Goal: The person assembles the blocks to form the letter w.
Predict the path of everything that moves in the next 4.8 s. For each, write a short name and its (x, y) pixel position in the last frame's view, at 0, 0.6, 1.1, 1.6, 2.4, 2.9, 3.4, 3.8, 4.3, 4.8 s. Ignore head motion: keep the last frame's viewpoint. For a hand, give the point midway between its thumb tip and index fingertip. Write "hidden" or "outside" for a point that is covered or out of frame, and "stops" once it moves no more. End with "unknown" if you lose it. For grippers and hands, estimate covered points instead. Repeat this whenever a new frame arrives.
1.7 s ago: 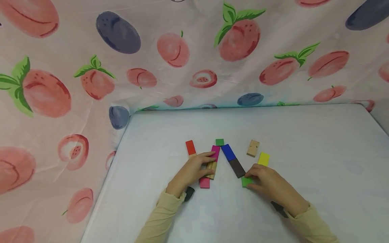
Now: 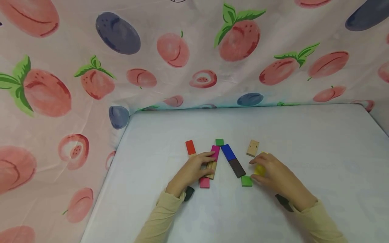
right hand: (252, 171) (256, 167) (258, 168) (256, 167) (252, 167) (251, 169) (250, 168) (251, 162) (250, 155) (248, 149)

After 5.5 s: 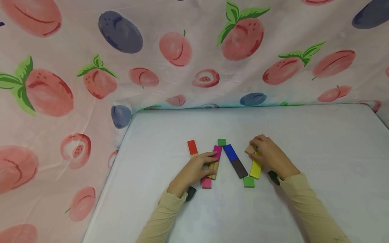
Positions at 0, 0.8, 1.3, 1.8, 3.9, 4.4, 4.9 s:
plain wooden block with dots: (252, 147) (254, 143) (255, 141) (257, 142) (261, 146) stops
right hand: (250, 150) (252, 145) (254, 143) (255, 143) (258, 148) stops

